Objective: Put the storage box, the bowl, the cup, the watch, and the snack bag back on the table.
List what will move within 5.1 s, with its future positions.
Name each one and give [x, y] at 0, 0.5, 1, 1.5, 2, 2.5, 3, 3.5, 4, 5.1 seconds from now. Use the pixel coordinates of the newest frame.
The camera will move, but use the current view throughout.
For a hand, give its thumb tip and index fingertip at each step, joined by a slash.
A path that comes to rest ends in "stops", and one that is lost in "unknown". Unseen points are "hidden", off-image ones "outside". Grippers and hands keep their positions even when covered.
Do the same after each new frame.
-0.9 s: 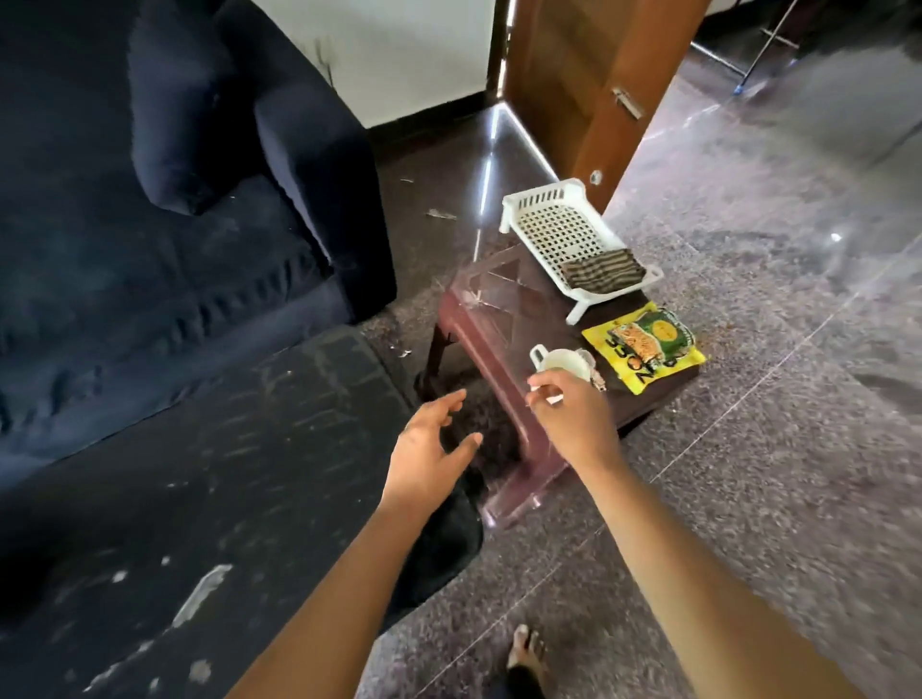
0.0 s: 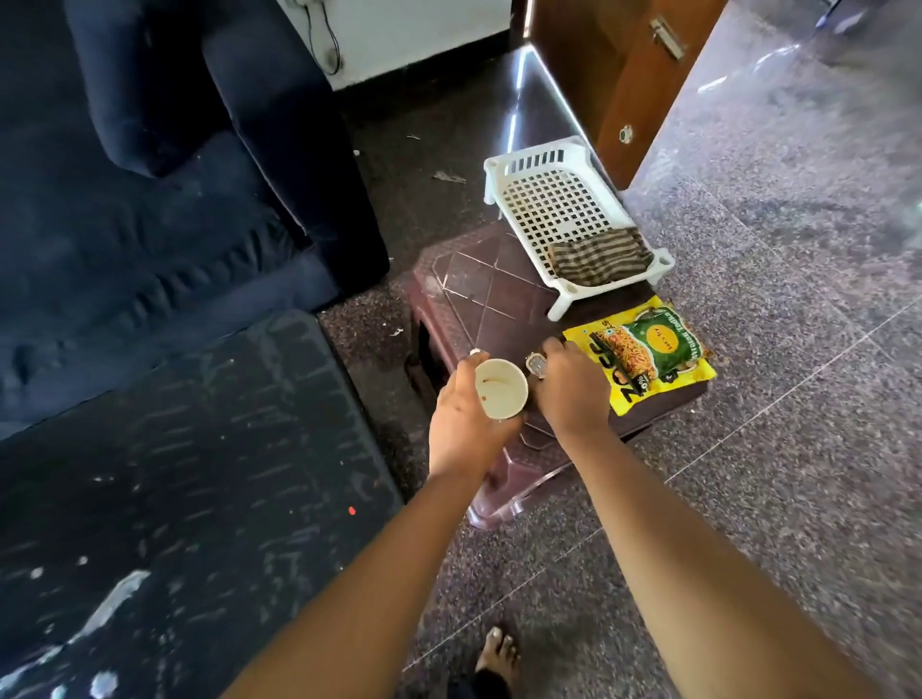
white cup: [498, 389] [178, 490] outside outside outside outside stops
gold wristwatch: [537, 365] [316, 428] [112, 517] [82, 516] [96, 512] [86, 520] [110, 453] [231, 402] [229, 403] [201, 406]
left hand: [524, 411]/[488, 361] [200, 512]/[150, 452] outside outside outside outside [51, 478]/[50, 497] [149, 433]/[150, 436] [139, 428]/[133, 435] [97, 434]/[93, 431]
right hand: [539, 368]/[548, 355] [314, 443]/[315, 426] [106, 541]/[92, 526] [61, 540]/[46, 527] [64, 540]/[48, 525] [40, 553]/[31, 529] [37, 486]/[38, 459] [226, 389]/[226, 385] [259, 383]/[249, 380] [279, 373]/[286, 365]

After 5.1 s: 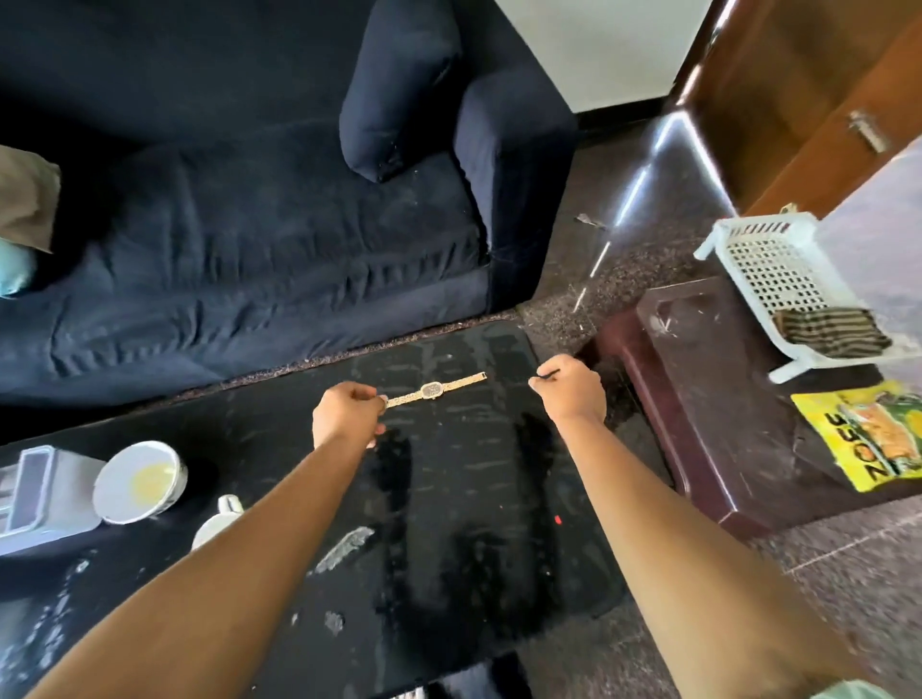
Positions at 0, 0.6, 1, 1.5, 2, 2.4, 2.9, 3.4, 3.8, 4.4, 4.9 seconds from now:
green snack bag: hidden [909, 431] [892, 431] [832, 422] [563, 490] [420, 516] [408, 520] [402, 519] stops
yellow soya chunks bag: hidden [886, 440] [894, 448] [836, 468] [494, 539] [298, 604] [269, 607] [293, 598] [464, 511] [523, 491] [520, 497]
left hand: [381, 397]/[376, 394] [819, 442]/[785, 428] [860, 465]/[821, 446] [767, 455]/[782, 457] [451, 518]/[456, 528] [274, 560]/[272, 569] [247, 553]/[247, 564] [260, 542]/[269, 554] [425, 464]/[429, 470] [508, 500]/[457, 449] [536, 516]/[513, 455]
right hand: [533, 378]/[537, 372] outside outside/[892, 383] [868, 453]/[856, 394] [564, 515]/[581, 461] [397, 545]/[434, 509] [414, 525]/[414, 469] [394, 534]/[414, 464] [474, 517]/[470, 487] [527, 494]/[539, 472] [549, 502]/[552, 468]

